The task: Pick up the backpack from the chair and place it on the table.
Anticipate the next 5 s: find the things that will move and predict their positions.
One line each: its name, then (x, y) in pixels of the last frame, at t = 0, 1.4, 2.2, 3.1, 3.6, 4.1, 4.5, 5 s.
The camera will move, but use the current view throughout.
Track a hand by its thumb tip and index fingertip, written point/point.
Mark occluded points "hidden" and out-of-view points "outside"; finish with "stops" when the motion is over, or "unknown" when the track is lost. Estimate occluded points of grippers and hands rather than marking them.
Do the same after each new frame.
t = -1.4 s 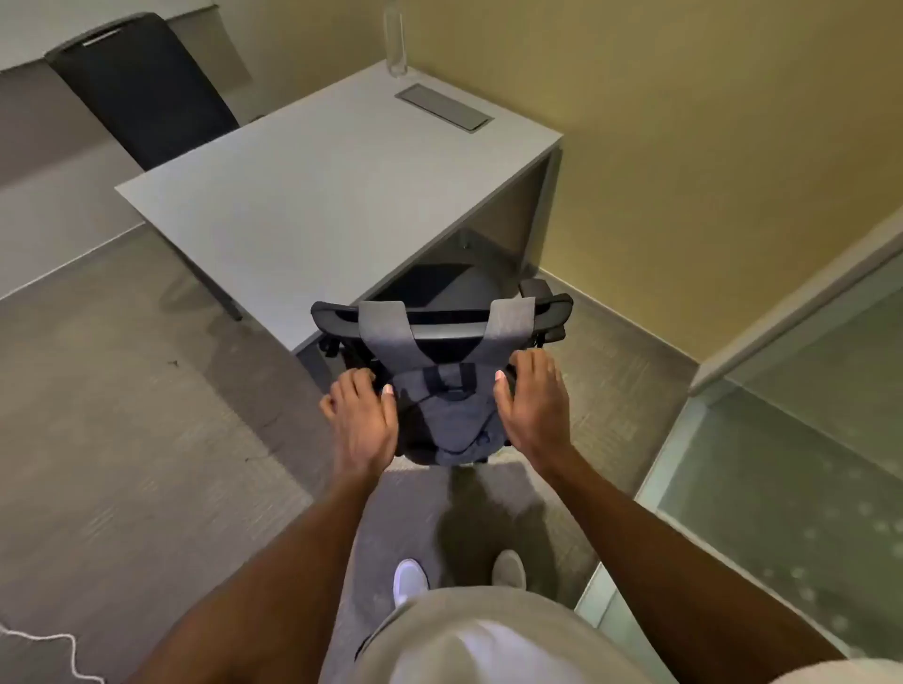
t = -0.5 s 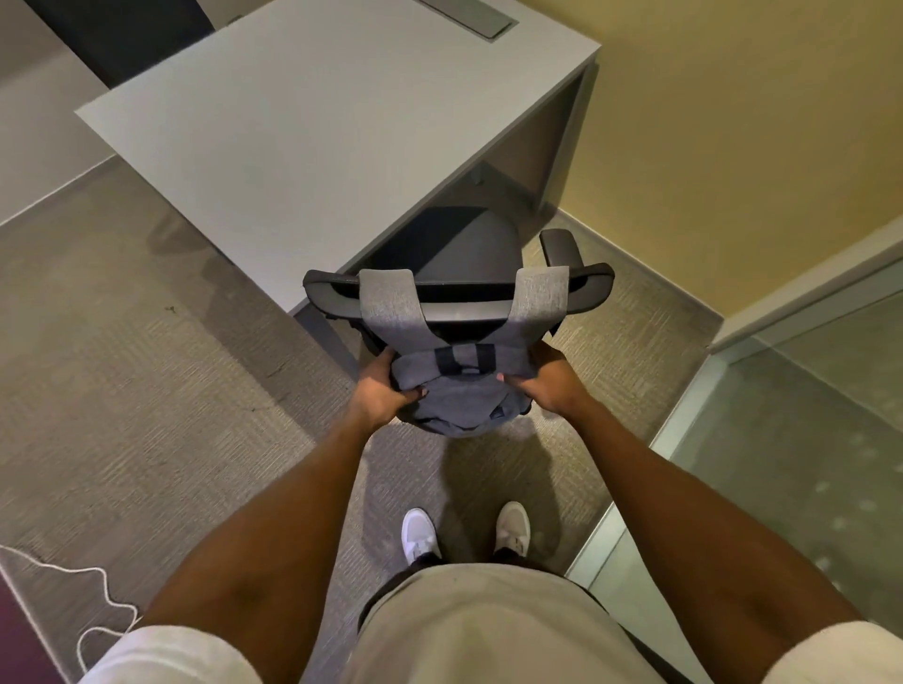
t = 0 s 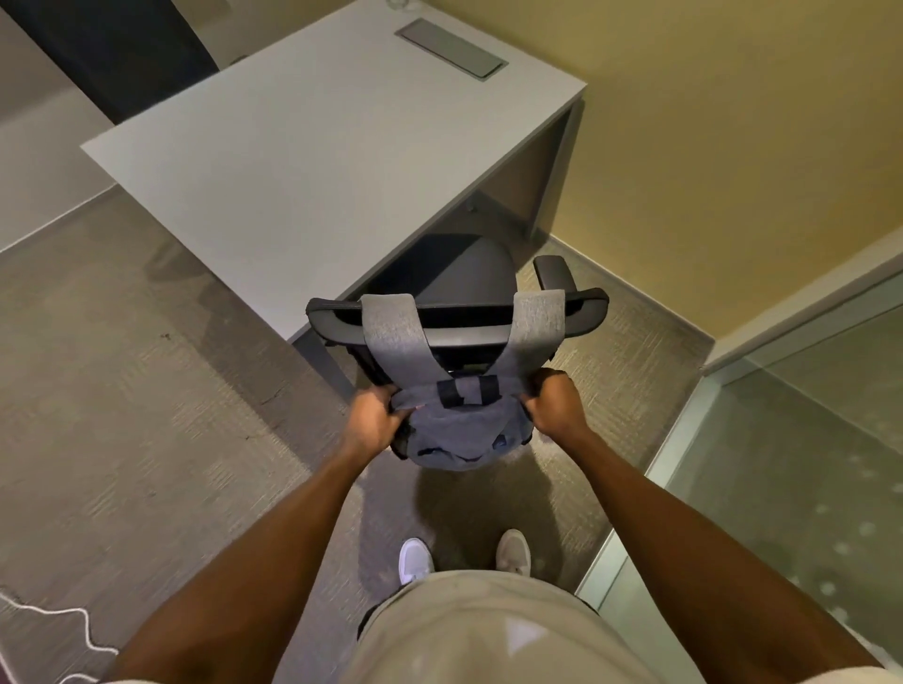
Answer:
gray backpack: (463, 412) (494, 419) (434, 483) (346, 507) (507, 494) (844, 404) outside (865, 21)
black office chair with armrests: (457, 310) (457, 310) (434, 318) (438, 301) stops
left hand: (411, 405)/(410, 400) (471, 365)/(471, 367) (414, 415)/(415, 419) (329, 445)/(343, 440) (467, 388)/(473, 411) outside/(862, 213) outside outside
right hand: (521, 399)/(528, 401) (618, 288)/(619, 275) (516, 306)/(510, 323) (316, 372)/(356, 391) (643, 435)/(662, 363) outside outside outside

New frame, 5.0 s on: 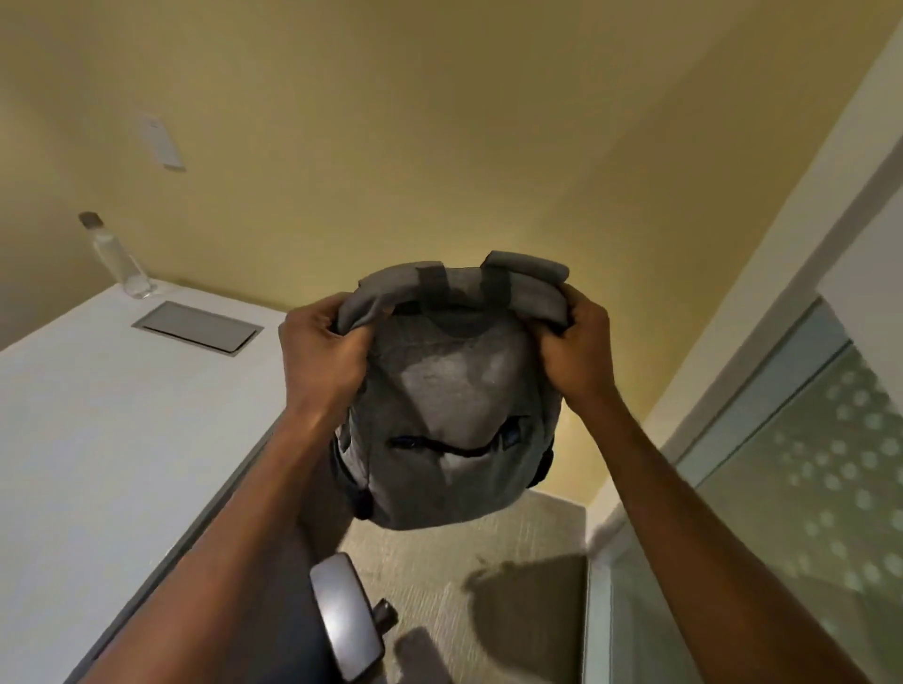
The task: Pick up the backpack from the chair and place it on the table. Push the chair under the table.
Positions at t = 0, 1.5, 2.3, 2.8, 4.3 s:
gray backpack: (449, 395) (241, 292) (270, 288) (263, 285) (255, 282)
left hand: (379, 308)/(386, 316) (195, 204)/(194, 204) (225, 200)/(227, 208) (205, 210)/(185, 215) outside
right hand: (530, 312)/(531, 292) (262, 221)/(267, 222) (280, 211)/(299, 204) (282, 231)/(308, 223) outside

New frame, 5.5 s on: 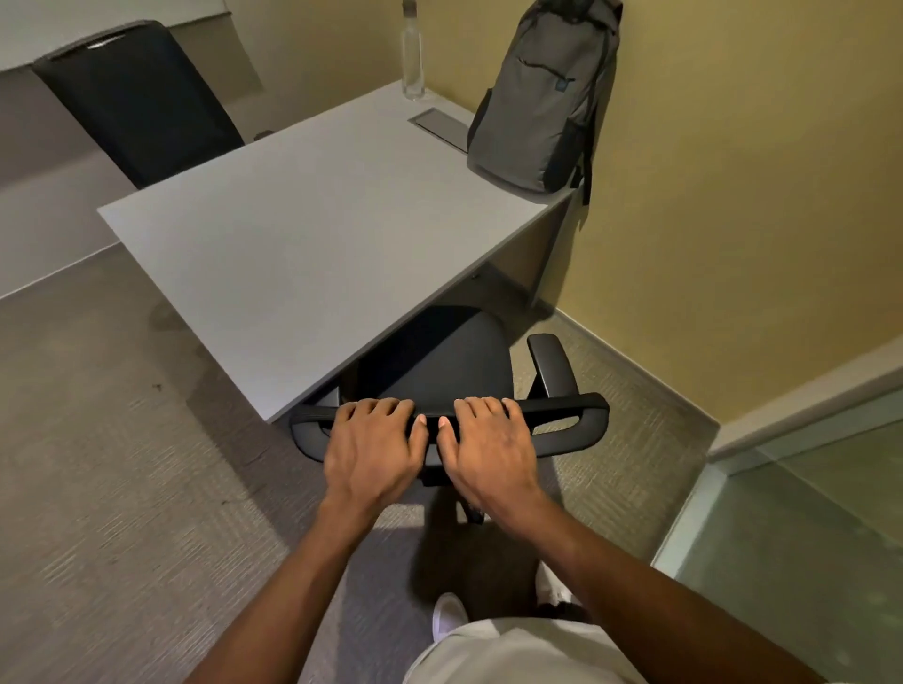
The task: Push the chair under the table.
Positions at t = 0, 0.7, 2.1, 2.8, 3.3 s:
black office chair with armrests: (449, 409) (502, 382) (535, 280) (529, 248) (518, 234)
left hand: (422, 419)/(411, 422) (535, 395)/(513, 411) (523, 284)/(512, 316) (501, 240)/(499, 268) (487, 223)/(487, 253)
right hand: (443, 420)/(460, 417) (546, 375)/(543, 369) (563, 256)/(556, 264) (537, 210)/(535, 221) (524, 198)/(527, 212)

